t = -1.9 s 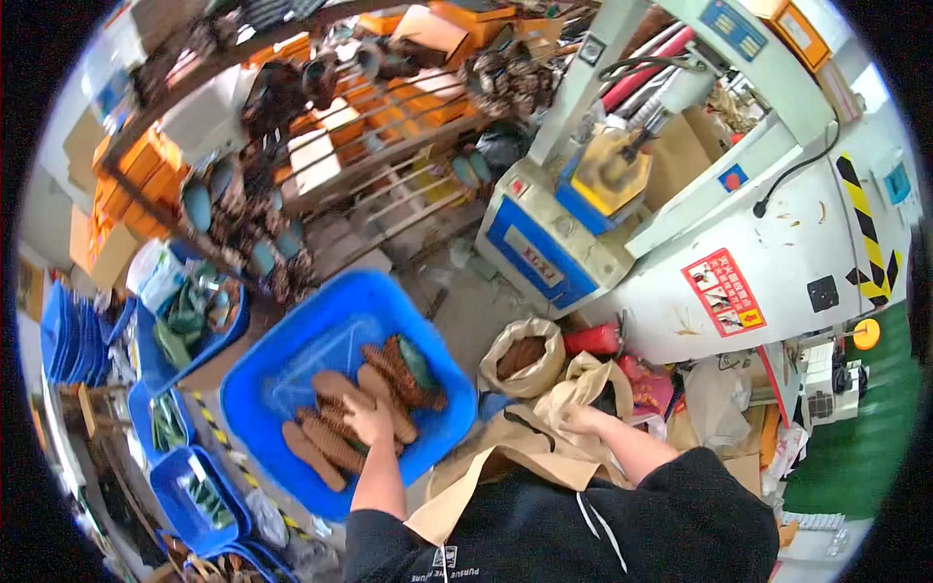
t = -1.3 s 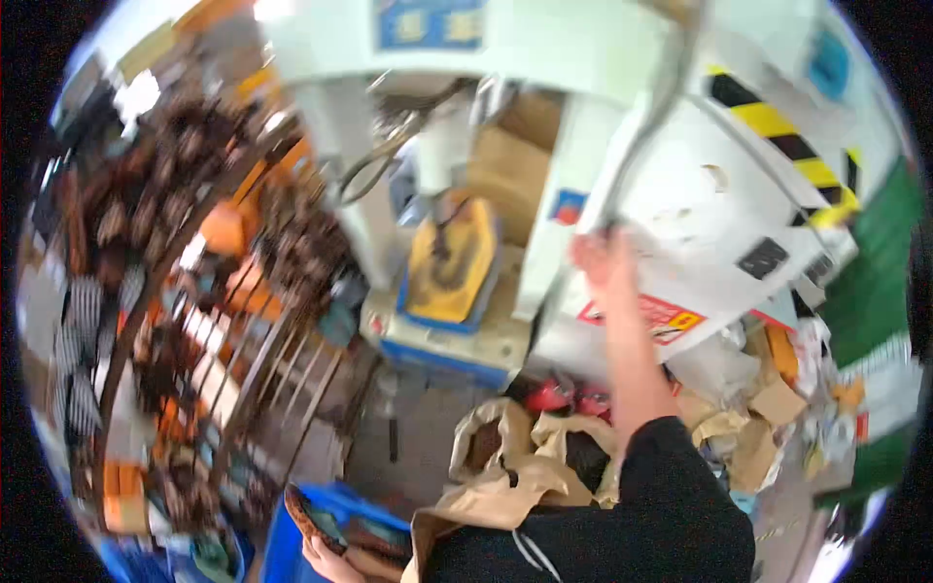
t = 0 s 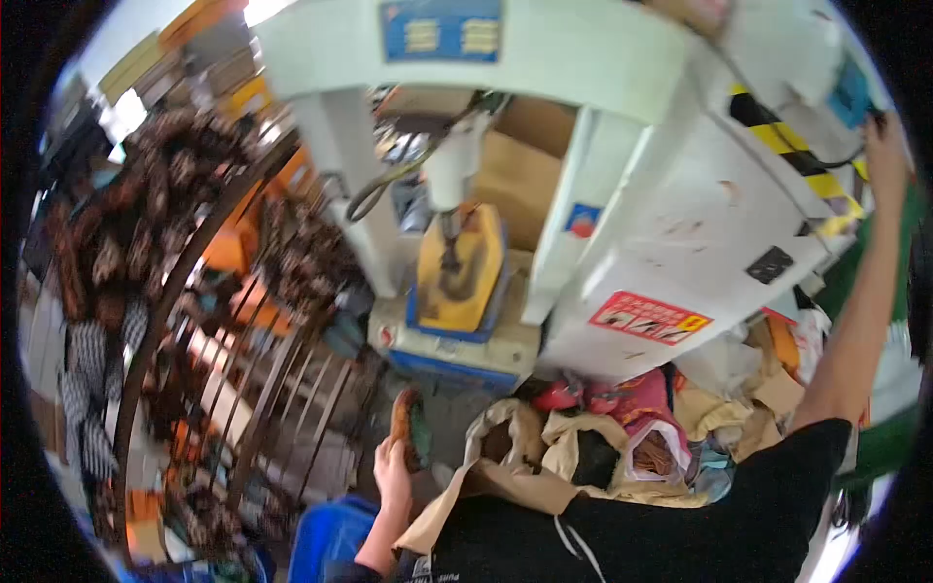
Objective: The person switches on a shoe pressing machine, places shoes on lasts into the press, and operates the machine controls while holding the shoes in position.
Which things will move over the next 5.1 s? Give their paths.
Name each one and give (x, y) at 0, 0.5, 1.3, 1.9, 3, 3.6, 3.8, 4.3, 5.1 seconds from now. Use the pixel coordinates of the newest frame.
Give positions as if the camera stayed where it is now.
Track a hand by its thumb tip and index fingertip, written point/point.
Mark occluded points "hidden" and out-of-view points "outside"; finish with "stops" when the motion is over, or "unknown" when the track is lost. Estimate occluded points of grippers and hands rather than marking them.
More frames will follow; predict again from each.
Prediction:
leopard-print shoe on green last: (410, 429) (417, 457) (423, 293) (393, 244) (318, 211) (275, 230) (256, 276) (267, 288) (282, 305)
left hand: (397, 444)/(397, 438) (401, 471)/(403, 462) (454, 342)/(474, 346) (377, 342)/(374, 346) (374, 492)/(376, 492) (359, 466)/(363, 468) (308, 441)/(315, 438) (152, 434)/(181, 362) (153, 450)/(164, 380)

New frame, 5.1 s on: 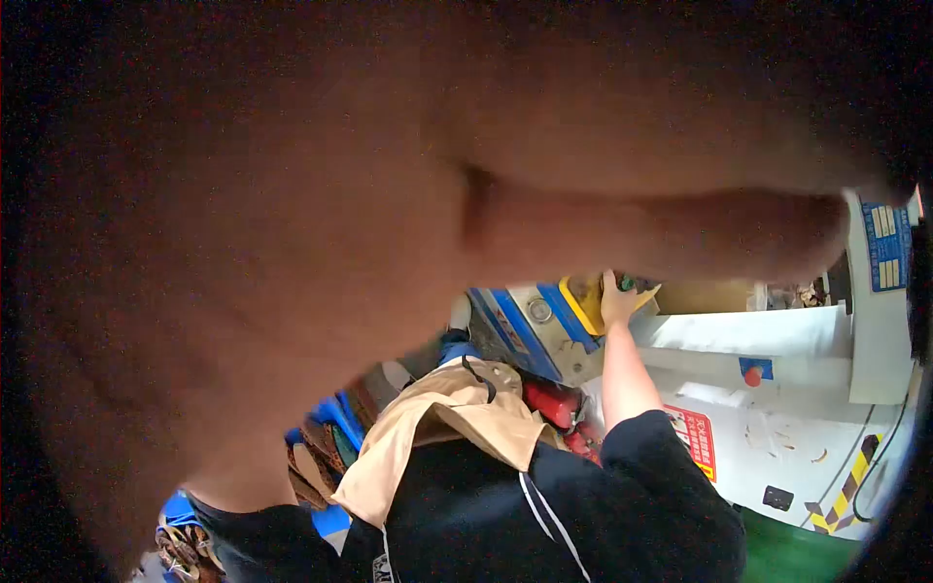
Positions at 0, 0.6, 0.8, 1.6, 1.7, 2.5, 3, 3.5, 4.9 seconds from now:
leopard-print shoe on green last: (631, 281) (652, 266) (649, 278) (465, 517) (465, 517) hidden hidden hidden hidden
right hand: (608, 273)/(631, 271) (608, 269)/(628, 274) (610, 268)/(632, 270) (574, 291)/(598, 284) (513, 295)/(520, 288) (139, 565)/(87, 493) outside/(115, 535) unknown

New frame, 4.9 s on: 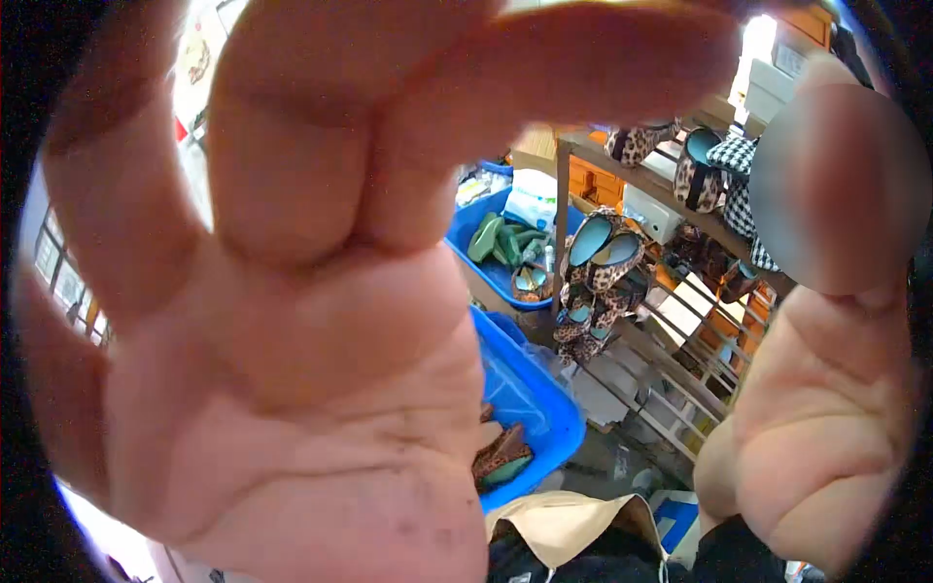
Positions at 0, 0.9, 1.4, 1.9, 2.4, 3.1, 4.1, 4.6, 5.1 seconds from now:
leopard-print shoe on green last: (504, 468) (504, 468) (504, 468) (504, 468) (504, 468) (504, 468) (508, 474) (506, 458) (532, 439)
right hand: (740, 389)/(739, 331) (747, 384)/(744, 324) (794, 368)/(788, 300) (834, 340)/(826, 267) (834, 325)/(825, 260) (821, 309)/(808, 241) (621, 535)/(619, 524) (627, 522)/(632, 522) (622, 502)/(622, 508)

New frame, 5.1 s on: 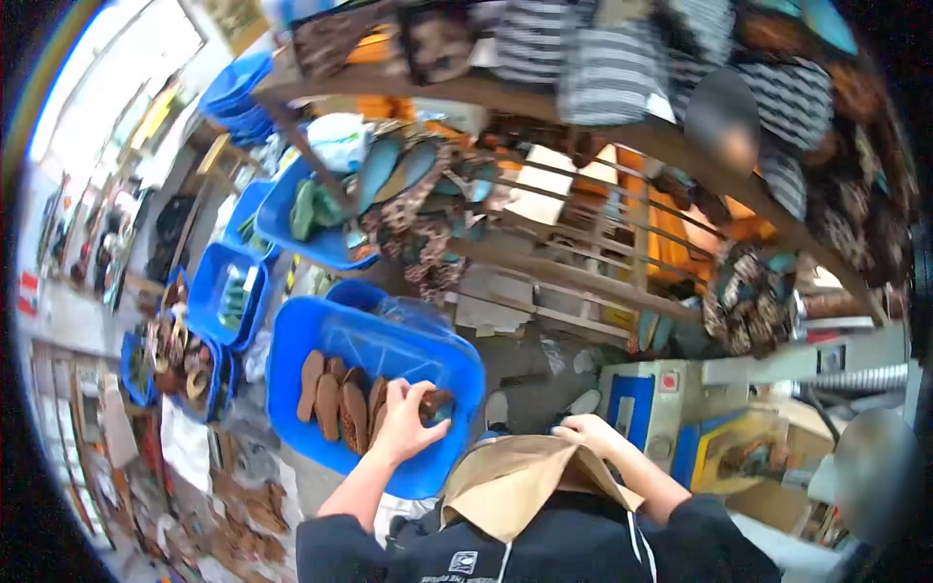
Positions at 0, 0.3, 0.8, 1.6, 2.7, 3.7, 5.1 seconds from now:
leopard-print shoe on green last: (751, 459) (751, 459) (751, 459) (751, 456) (745, 457) (739, 460) (624, 396)
leopard-print shoe on green last: (427, 405) (577, 363) (652, 511) (692, 504) (745, 489) (708, 507) (747, 462)
left hand: (448, 429)/(434, 389) (587, 420)/(586, 385) (718, 471)/(730, 447) (730, 467)/(740, 441) (723, 464)/(736, 441) (716, 469)/(722, 446) (588, 414)/(584, 400)
right hand: (554, 434)/(560, 434) (609, 401)/(578, 400) (660, 542)/(671, 520) (694, 519)/(701, 519) (758, 500)/(752, 504) (702, 517)/(718, 520) (733, 457)/(745, 479)

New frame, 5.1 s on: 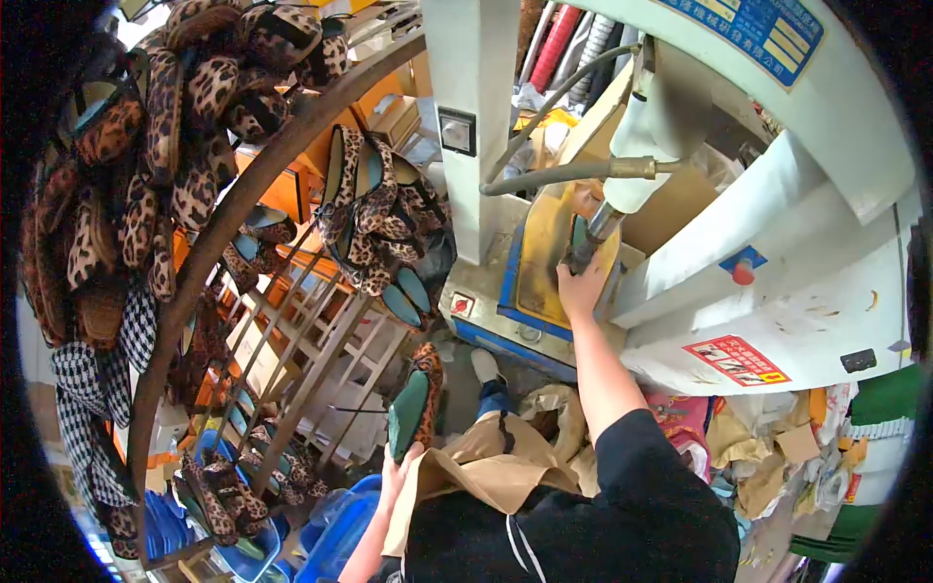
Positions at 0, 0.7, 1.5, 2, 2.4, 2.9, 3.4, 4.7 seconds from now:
leopard-print shoe on green last: (414, 404) (257, 370) stops
leopard-print shoe on green last: hidden hidden (416, 564) (427, 558) (380, 581) (365, 452) (480, 374) (591, 312)
left hand: (415, 448)/(407, 441) (287, 391)/(281, 397) (428, 552)/(413, 563) (423, 540)/(402, 546) (379, 578)/outside (328, 481)/(315, 455) (227, 536)/(178, 474) (521, 333)/(522, 305)
right hand: (560, 268)/(600, 252) (509, 345)/(521, 318) (446, 417)/(448, 404) (464, 423)/(464, 415) (414, 460)/(413, 444) (423, 450)/(412, 436) (528, 381)/(518, 369) (600, 328)/(612, 307)

